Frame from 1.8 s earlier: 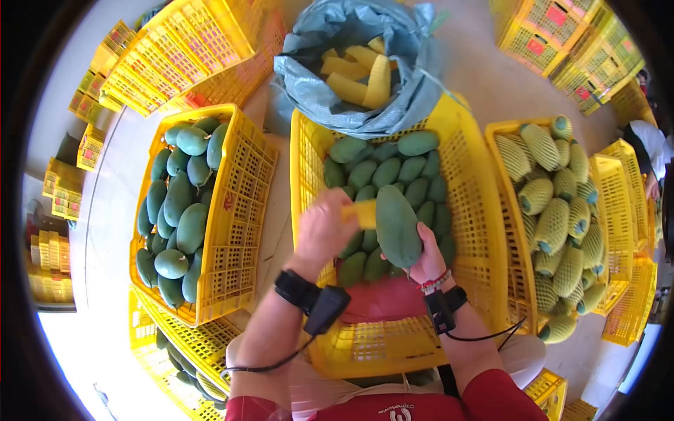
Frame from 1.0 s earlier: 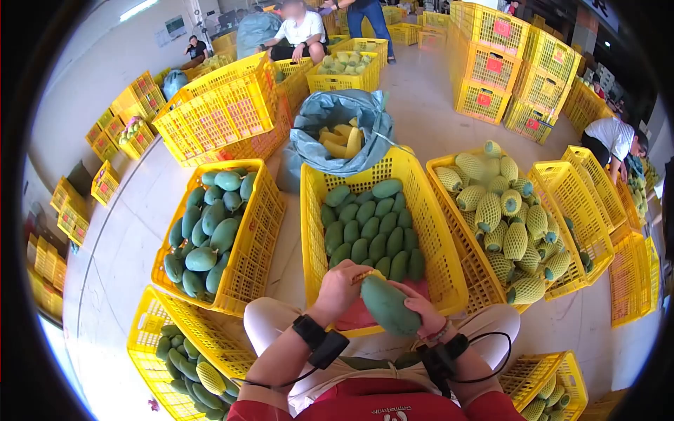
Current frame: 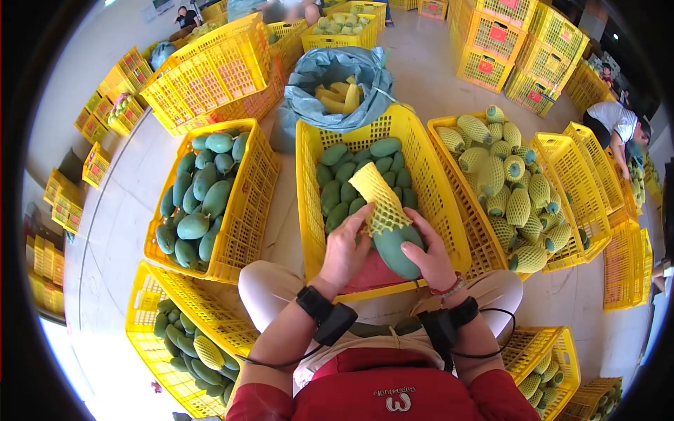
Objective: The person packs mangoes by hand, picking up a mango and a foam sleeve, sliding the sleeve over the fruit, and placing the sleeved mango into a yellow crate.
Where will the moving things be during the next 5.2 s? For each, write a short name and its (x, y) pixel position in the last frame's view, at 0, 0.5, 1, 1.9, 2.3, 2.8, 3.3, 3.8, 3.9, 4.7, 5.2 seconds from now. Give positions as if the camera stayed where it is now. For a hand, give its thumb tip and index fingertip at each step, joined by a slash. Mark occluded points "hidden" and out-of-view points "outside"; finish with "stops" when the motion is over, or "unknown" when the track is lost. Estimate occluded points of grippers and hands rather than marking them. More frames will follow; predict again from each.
green mango: (397, 244) (400, 234) (393, 236) (565, 315) (547, 364) hidden hidden hidden hidden hidden hidden
yellow foam sleeve: (379, 200) (392, 207) (399, 208) (562, 317) (547, 364) hidden hidden hidden hidden hidden hidden
green mango: (384, 147) (384, 147) (384, 147) (384, 147) (384, 147) (384, 147) (384, 147) (387, 149) (390, 149) (404, 233) (395, 277)
yellow foam sleeve: (352, 98) (352, 98) (352, 98) (352, 98) (352, 98) (352, 98) (352, 98) (351, 90) (336, 80) (365, 233) (355, 235)
left hand: (365, 234)/(370, 205) (381, 251)/(375, 231) (405, 265)/(378, 221) (480, 285)/(493, 241) (397, 232)/(396, 213) (345, 221)/(337, 213) (341, 129)/(338, 123) (348, 92)/(340, 87) (337, 89)/(332, 84) (355, 231)/(363, 229) (372, 254)/(374, 247)
right hand: (403, 245)/(413, 210) (402, 231)/(417, 215) (422, 221)/(417, 211) (571, 320)/(569, 304) (546, 358)/(559, 364) (558, 241)/(566, 227) (390, 144)/(397, 154) (392, 143)/(397, 151) (402, 144)/(397, 146) (425, 229)/(393, 226) (404, 278)/(395, 247)

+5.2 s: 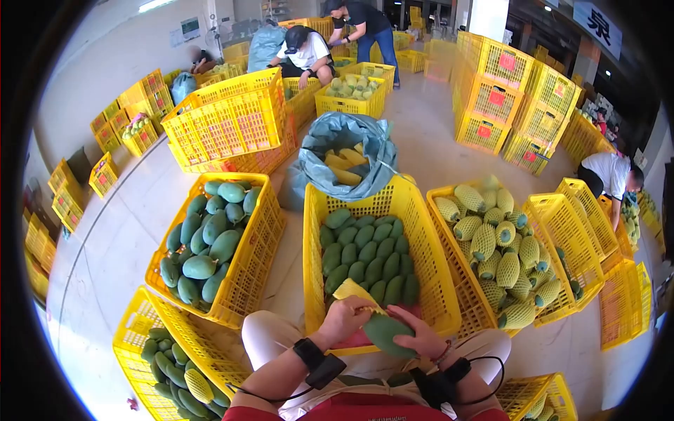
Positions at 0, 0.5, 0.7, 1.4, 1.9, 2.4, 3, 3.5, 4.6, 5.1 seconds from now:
green mango: (390, 334) (384, 308) (389, 305) (377, 300) (395, 293) (569, 372) hidden hidden hidden hidden
yellow foam sleeve: (356, 296) (369, 295) (379, 286) (378, 291) (399, 290) (561, 371) hidden hidden hidden hidden
green mango: (394, 290) (394, 290) (394, 290) (394, 290) (394, 290) (394, 290) (394, 290) (394, 290) (393, 289) (392, 316)
yellow foam sleeve: (347, 177) (347, 177) (347, 177) (347, 177) (347, 177) (347, 177) (347, 177) (347, 177) (351, 186) (379, 311)
left hand: (370, 314)/(372, 307) (366, 322)/(361, 319) (381, 322)/(368, 303) (382, 320)/(363, 290) (366, 306)/(370, 295) (470, 333)/(483, 299) (353, 287)/(348, 279) (310, 170)/(309, 168) (352, 193)/(347, 189) (375, 313)/(379, 301)
right hand: (397, 335)/(391, 308) (376, 318)/(391, 298) (391, 310)/(401, 292) (390, 312)/(386, 310) (387, 321)/(391, 314) (569, 378)/(569, 369) (563, 399)/(568, 402) (415, 274)/(415, 271) (402, 298)/(401, 281) (406, 304)/(389, 301)

